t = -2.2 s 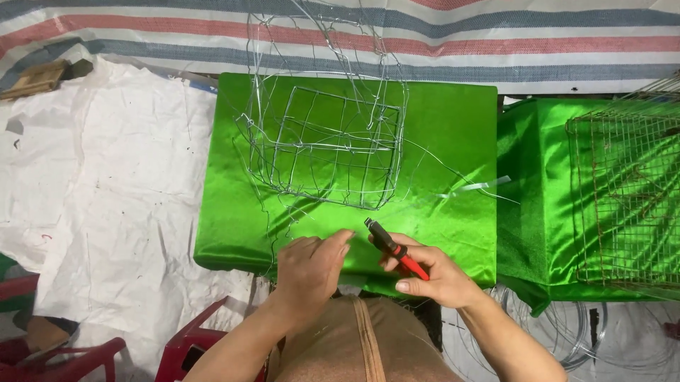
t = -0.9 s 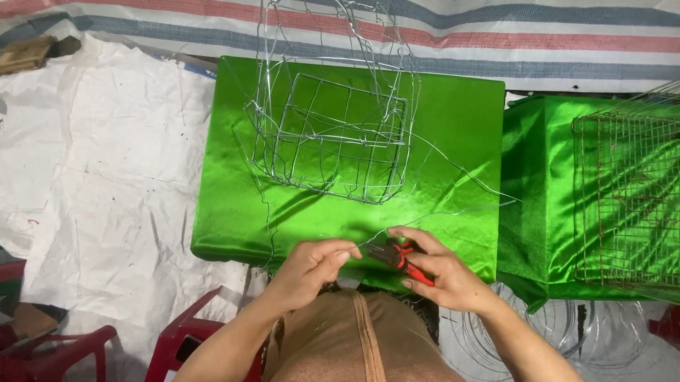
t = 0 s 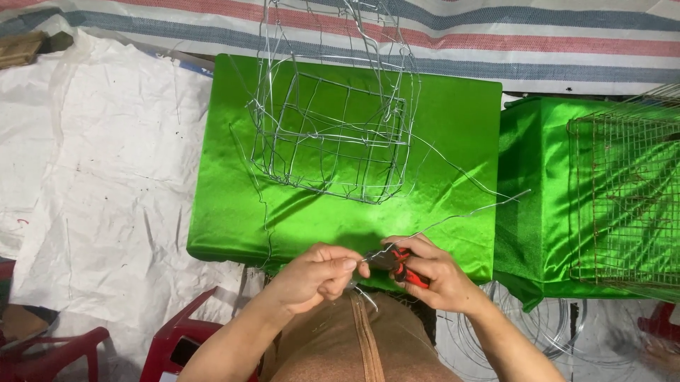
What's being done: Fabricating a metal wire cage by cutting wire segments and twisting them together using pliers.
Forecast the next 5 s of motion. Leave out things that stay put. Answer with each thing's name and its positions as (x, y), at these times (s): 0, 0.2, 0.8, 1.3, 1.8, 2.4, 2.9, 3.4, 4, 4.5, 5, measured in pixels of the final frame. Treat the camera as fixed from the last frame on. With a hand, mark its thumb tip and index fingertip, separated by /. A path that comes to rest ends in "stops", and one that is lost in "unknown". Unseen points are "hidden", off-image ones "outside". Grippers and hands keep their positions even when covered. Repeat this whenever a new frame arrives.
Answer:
bent wire segment: (370, 257) (369, 258) (367, 240) (381, 241) (379, 240) (375, 245) (376, 223) (378, 236) (377, 242) stops
left hand: (351, 263)/(366, 276) (354, 264)/(362, 277) (349, 250)/(361, 247) (374, 249)/(383, 248) (372, 247)/(376, 252) (372, 249)/(379, 258) (365, 232)/(370, 227) (368, 243)/(374, 237) (369, 250)/(370, 252) (371, 252)/(374, 256) (373, 251)/(373, 263)
right hand: (395, 281)/(398, 279) (397, 282)/(394, 280) (401, 266)/(401, 263) (395, 282)/(390, 257) (392, 269)/(394, 253) (403, 264)/(406, 259) (400, 284)/(395, 262) (391, 294)/(385, 273) (386, 287)/(396, 284) (383, 294)/(389, 246) (394, 278)/(398, 251)

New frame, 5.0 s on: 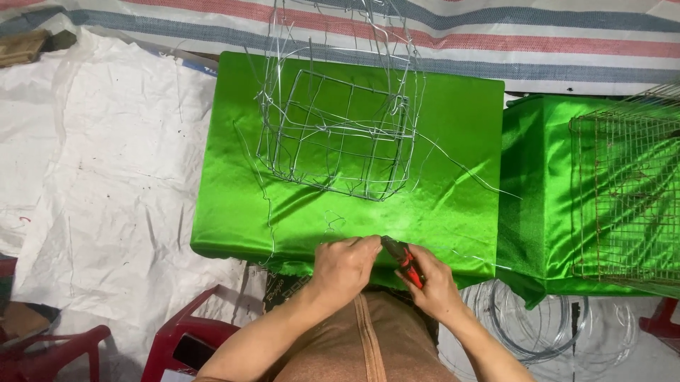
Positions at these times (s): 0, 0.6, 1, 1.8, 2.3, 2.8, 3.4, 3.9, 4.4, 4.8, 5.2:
bent wire segment: (382, 239) (382, 230) (380, 234) (380, 230) (384, 240) (378, 241) (373, 249) (376, 242) stops
left hand: (378, 244)/(377, 257) (371, 238)/(380, 237) (377, 241)/(382, 243) (364, 235)/(374, 230) (380, 246)/(383, 258) (379, 243)/(379, 256) (367, 253)/(372, 263) (386, 246)/(384, 258) (377, 246)/(382, 247) (373, 245)/(380, 244) (373, 249)/(383, 250)
right hand: (397, 273)/(402, 246) (396, 285)/(394, 275) (396, 279)/(400, 262) (404, 289)/(401, 274) (406, 289)/(403, 277) (405, 279)/(409, 270) (408, 296)/(404, 280) (410, 285)/(413, 276) (402, 298)/(400, 284) (411, 277)/(412, 268) (407, 290)/(405, 270)

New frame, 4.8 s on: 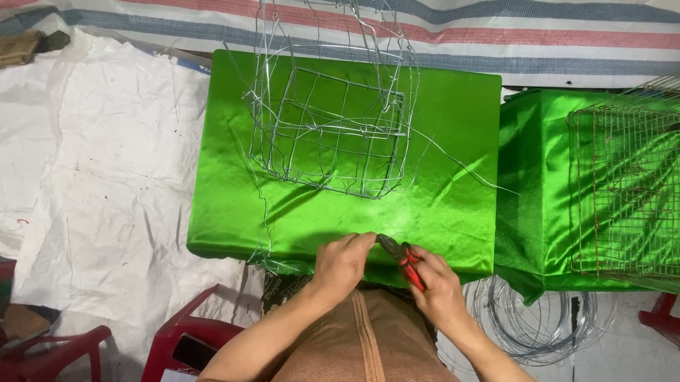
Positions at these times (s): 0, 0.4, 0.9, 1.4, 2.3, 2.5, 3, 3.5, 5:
bent wire segment: (371, 239) (372, 241) (371, 245) (366, 241) (366, 246) (365, 247) (366, 254) (368, 250) (374, 247)
left hand: (369, 244)/(376, 244) (369, 249)/(379, 249) (373, 247)/(384, 247) (370, 244)/(378, 237) (368, 247)/(376, 253) (367, 248)/(374, 258) (369, 254)/(374, 270) (373, 250)/(381, 260) (381, 250)/(383, 263)
right hand: (408, 276)/(408, 267) (404, 289)/(401, 269) (402, 298)/(396, 284) (399, 276)/(405, 268) (399, 294)/(394, 271) (396, 298)/(391, 277) (397, 286)/(403, 275) (398, 296)/(393, 275) (408, 285)/(414, 265)

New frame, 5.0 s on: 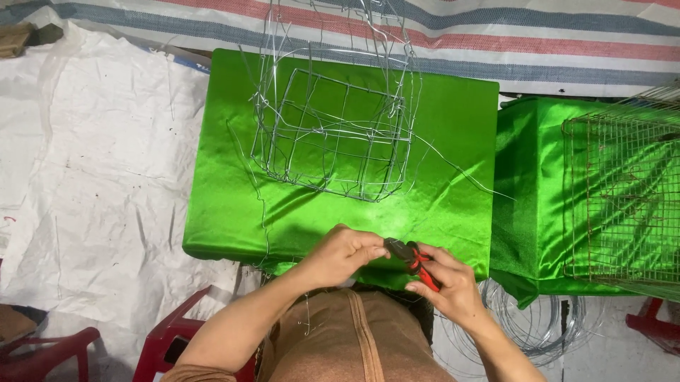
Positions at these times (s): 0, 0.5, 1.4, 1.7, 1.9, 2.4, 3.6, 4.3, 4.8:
red-handled pliers: (414, 262) (413, 264) (403, 255) (406, 248) (407, 250) (410, 254) (401, 257) (409, 261) (410, 278)
bent wire segment: (374, 248) (374, 250) (368, 231) (369, 229) (370, 228) (371, 233) (366, 233) (372, 245) (365, 265)
left hand: (381, 252)/(384, 265) (377, 254)/(383, 265) (372, 235)/(379, 231) (376, 232)/(377, 237) (377, 231)/(383, 223) (378, 237)/(384, 231) (369, 242)/(375, 229) (374, 250)/(386, 255) (370, 273)/(371, 277)
right hand: (407, 287)/(413, 267) (404, 285)/(406, 273) (394, 283)/(395, 268) (399, 269)/(407, 256) (398, 278)/(403, 258) (401, 282)/(405, 260) (392, 285)/(395, 265) (403, 291)/(398, 273) (415, 308)/(410, 297)

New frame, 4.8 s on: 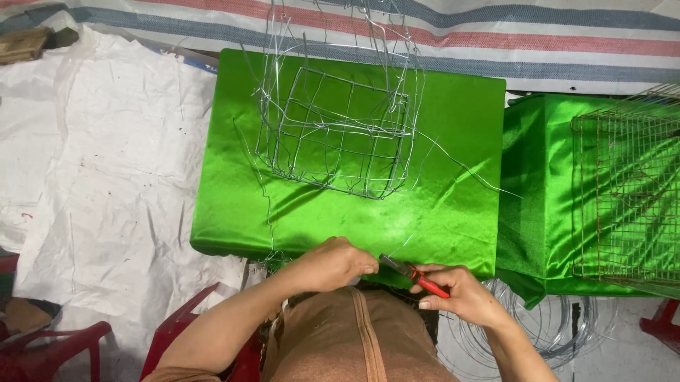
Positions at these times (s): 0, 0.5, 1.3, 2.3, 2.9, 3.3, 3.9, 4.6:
red-handled pliers: (414, 276) (409, 252) (420, 258) (420, 267) (416, 256) (436, 243) (431, 249) (441, 238)
bent wire segment: (369, 262) (370, 233) (379, 236) (380, 256) (377, 238) (385, 231) (387, 233) (377, 228)
left hand: (374, 270)/(375, 274) (368, 237)/(378, 240) (387, 243)/(392, 240) (387, 256)/(384, 268) (385, 240)/(384, 253) (379, 233)/(388, 241) (382, 238)/(390, 241) (364, 234)/(376, 232)
right hand: (419, 305)/(414, 294) (404, 284)/(403, 270) (410, 288)/(411, 270) (410, 289)/(411, 264) (408, 274)/(419, 260) (424, 274)/(423, 251) (425, 278)/(423, 258) (429, 266)/(431, 249)

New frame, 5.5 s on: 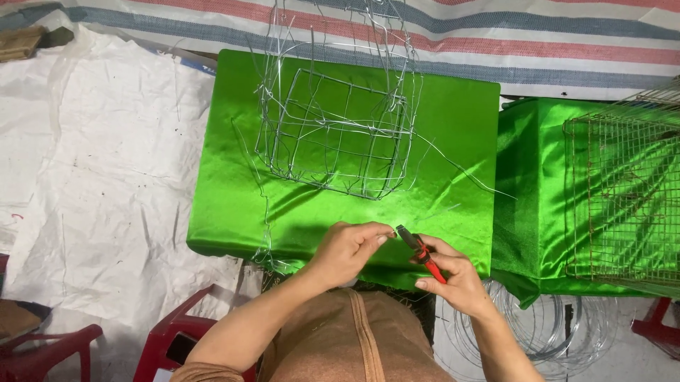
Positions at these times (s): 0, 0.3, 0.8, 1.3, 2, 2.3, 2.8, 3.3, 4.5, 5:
red-handled pliers: (422, 254) (413, 250) (411, 249) (412, 247) (421, 246) (420, 248) (416, 253) (416, 253) (427, 240) (419, 208)
bent wire segment: (386, 233) (380, 218) (378, 225) (377, 226) (375, 227) (376, 229) (382, 229) (384, 229) (360, 219) (361, 234)
left hand: (382, 240)/(394, 235) (369, 227)/(381, 215) (368, 232)/(383, 221) (373, 232)/(380, 226) (366, 233)/(375, 224) (368, 235)/(378, 227) (385, 238)/(394, 230) (386, 236)/(394, 230) (344, 229)/(359, 227) (347, 252)/(367, 255)
right hand: (417, 284)/(410, 264) (405, 280)/(402, 261) (402, 276)/(401, 267) (405, 268)/(413, 266) (412, 275)/(416, 254) (412, 274)/(418, 260) (409, 281)/(413, 262) (411, 283)/(410, 266) (421, 271)/(425, 252) (418, 227)/(424, 212)

